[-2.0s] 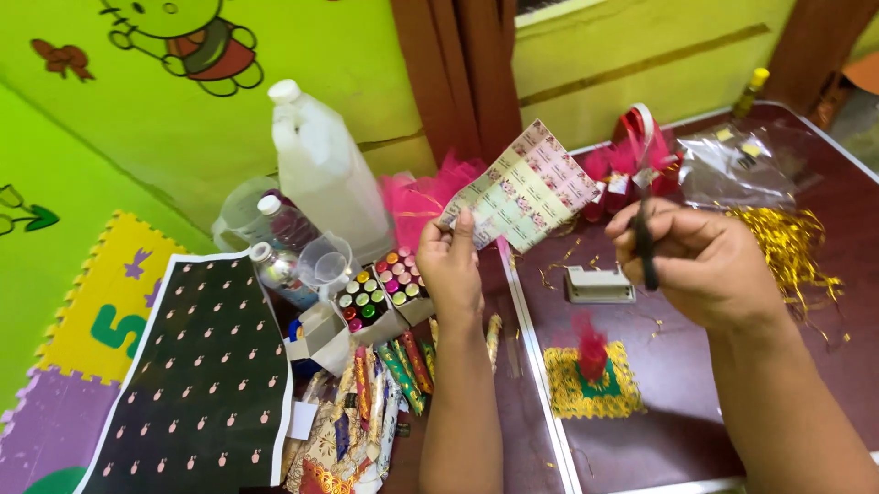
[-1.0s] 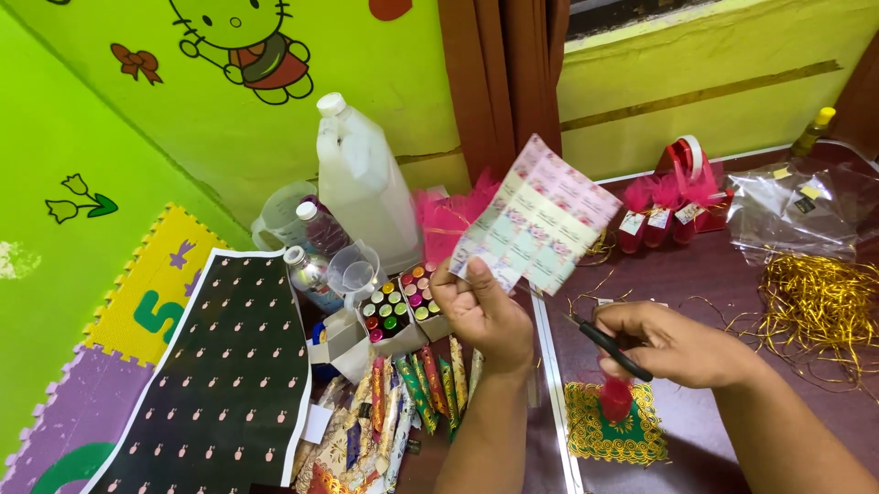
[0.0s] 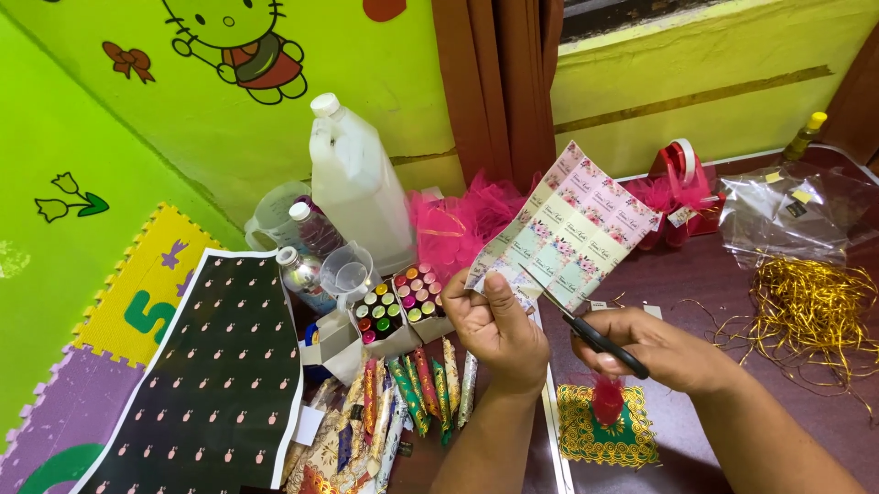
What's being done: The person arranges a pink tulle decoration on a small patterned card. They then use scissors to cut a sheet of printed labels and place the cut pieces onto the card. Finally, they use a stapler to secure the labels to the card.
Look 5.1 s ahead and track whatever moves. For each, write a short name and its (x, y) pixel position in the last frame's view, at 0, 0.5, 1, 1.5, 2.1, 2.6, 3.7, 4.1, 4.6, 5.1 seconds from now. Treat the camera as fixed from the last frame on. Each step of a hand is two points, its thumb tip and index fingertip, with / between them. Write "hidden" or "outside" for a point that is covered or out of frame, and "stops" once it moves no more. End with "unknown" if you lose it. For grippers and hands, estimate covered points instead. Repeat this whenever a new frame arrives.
left hand: (490, 283)/(479, 280) (500, 279)/(486, 274) (502, 269)/(485, 264) (505, 269)/(494, 259) (505, 274)/(492, 264) (507, 270)/(492, 257) (502, 275)/(491, 263) stops
right hand: (595, 363)/(602, 370) (603, 364)/(604, 369) (592, 361)/(580, 379) (593, 363)/(577, 371) (596, 363)/(577, 377) (598, 365)/(586, 377) (597, 368)/(597, 374) stops

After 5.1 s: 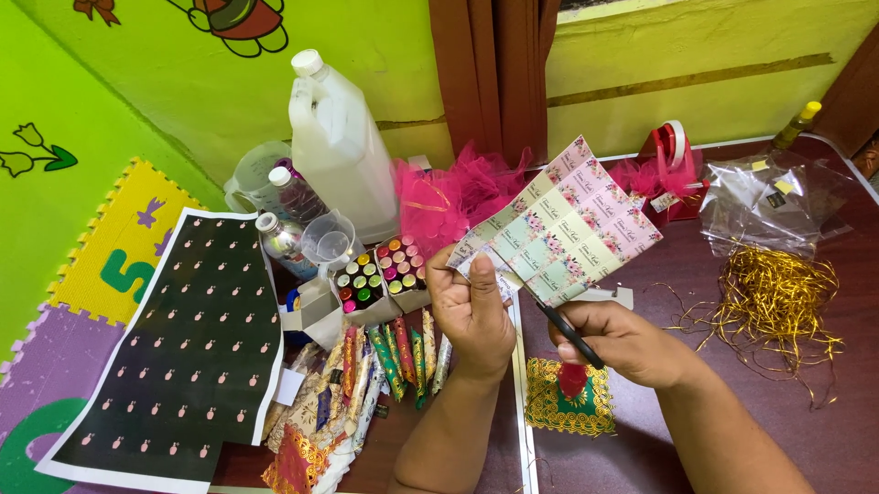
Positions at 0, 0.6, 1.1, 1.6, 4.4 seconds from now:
sheet of pastel floral labels: (562, 226) (562, 226) (561, 227) (565, 229) (491, 190)
black-handled scissors: (551, 314) (550, 314) (549, 315) (553, 319) (572, 321)
left hand: (478, 257)/(467, 242) (478, 258)/(469, 243) (479, 258)/(468, 244) (480, 253)/(468, 239) (469, 235)/(452, 210)
right hand: (559, 349)/(563, 356) (556, 347)/(565, 355) (555, 348)/(568, 358) (552, 346)/(572, 359) (602, 359)/(619, 356)

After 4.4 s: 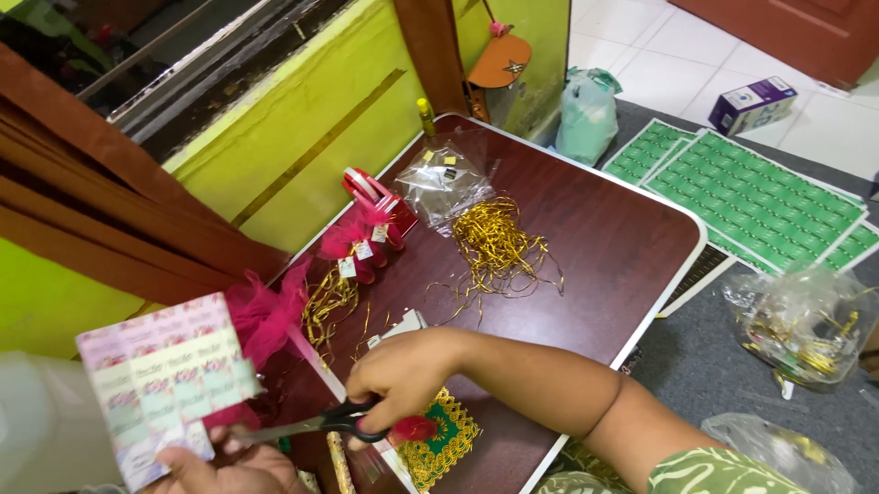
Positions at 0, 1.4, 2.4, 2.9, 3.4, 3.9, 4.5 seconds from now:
sheet of pastel floral labels: (165, 380) (254, 320) (243, 350) (223, 343) (200, 348) (166, 357) (80, 420)
black-handled scissors: (323, 424) (322, 334) (318, 361) (323, 339) (303, 357) (286, 383) (310, 404)
left hand: (162, 446)/(142, 428) (292, 375)/(280, 361) (295, 377)/(267, 362) (287, 378)/(261, 358) (260, 388)/(251, 392) (237, 397)/(216, 396) (168, 434)/(151, 440)
right hand: (364, 434)/(388, 407) (313, 362)/(325, 340) (298, 393)/(294, 376) (302, 393)/(296, 377) (300, 406)/(307, 394) (305, 420)/(345, 393) (337, 438)/(362, 414)

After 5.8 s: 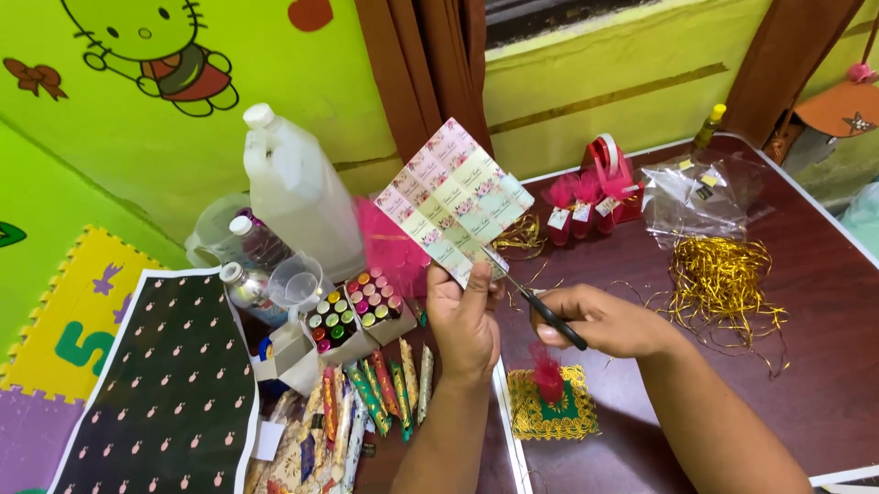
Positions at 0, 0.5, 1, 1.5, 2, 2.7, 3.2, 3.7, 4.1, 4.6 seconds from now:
sheet of pastel floral labels: (455, 198) (454, 202) (450, 201) (449, 203) (444, 205) stops
left hand: (480, 262)/(464, 256) (482, 265)/(460, 254) (479, 264)/(457, 253) (479, 267)/(458, 256) (480, 268)/(458, 253) (481, 265)/(461, 262) (475, 262)/(455, 256) stops

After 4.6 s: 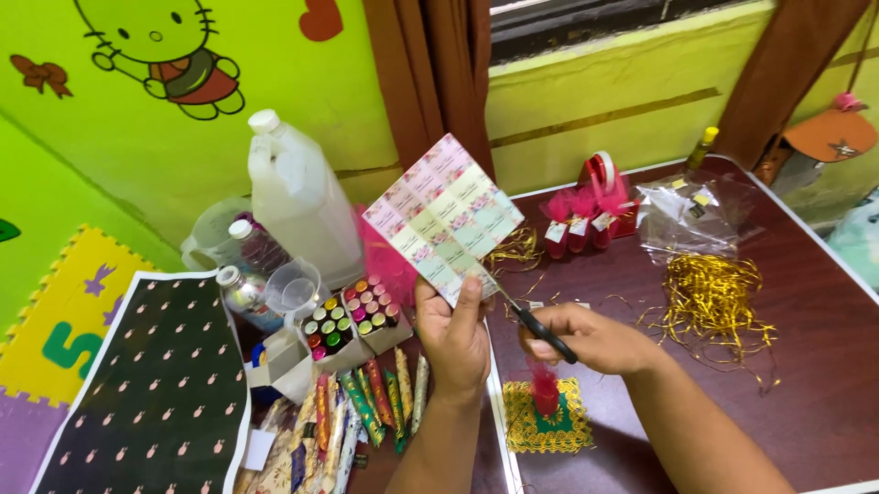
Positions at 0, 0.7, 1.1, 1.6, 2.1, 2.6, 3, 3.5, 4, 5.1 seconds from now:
left hand: (470, 276)/(450, 265) (472, 278)/(457, 264) (475, 276)/(459, 263) (468, 275)/(450, 260) (464, 274)/(448, 258) (471, 274)/(458, 259) (469, 275)/(453, 257) (472, 275)/(456, 257) (467, 269)/(451, 252) (476, 279)/(450, 246)

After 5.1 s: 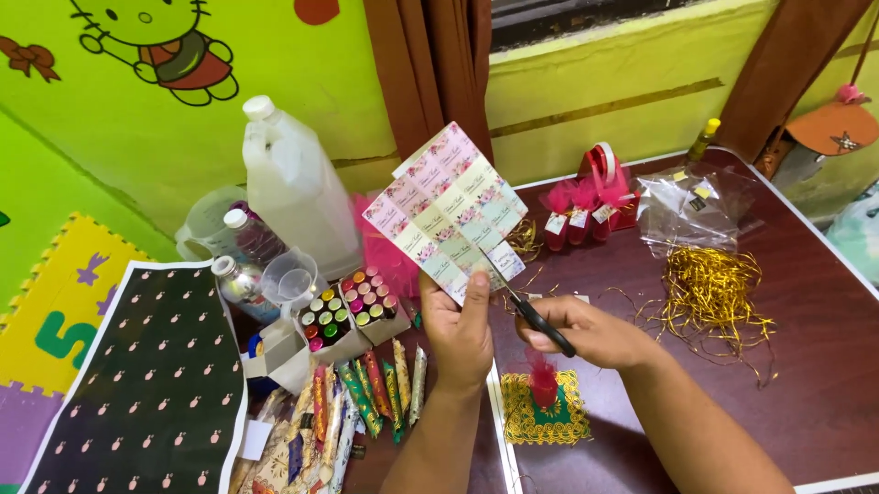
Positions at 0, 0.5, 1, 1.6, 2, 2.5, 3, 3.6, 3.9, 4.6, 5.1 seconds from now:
sheet of pastel floral labels: (446, 210) (449, 209) (445, 208) (446, 210) (447, 211) (443, 210) (443, 209) (438, 210) (438, 210) (440, 210) (372, 207)
black-handled scissors: (523, 307) (522, 304) (522, 302) (519, 303) (518, 304) (518, 304) (517, 304) (515, 303) (515, 301) (516, 303) (550, 285)
left hand: (477, 268)/(450, 234) (480, 269)/(457, 240) (478, 263)/(456, 241) (475, 269)/(455, 242) (473, 267)/(453, 242) (472, 266)/(452, 245) (470, 266)/(450, 245) (467, 266)/(448, 244) (467, 267)/(447, 244) (469, 269)/(447, 241) (416, 265)/(385, 237)
right hand: (523, 337)/(534, 347) (524, 335)/(533, 348) (528, 334)/(533, 349) (521, 334)/(533, 347) (521, 334)/(534, 347) (521, 335)/(533, 347) (519, 336)/(533, 348) (518, 335)/(532, 347) (520, 334)/(529, 346) (520, 337)/(534, 352) (563, 319)/(568, 309)

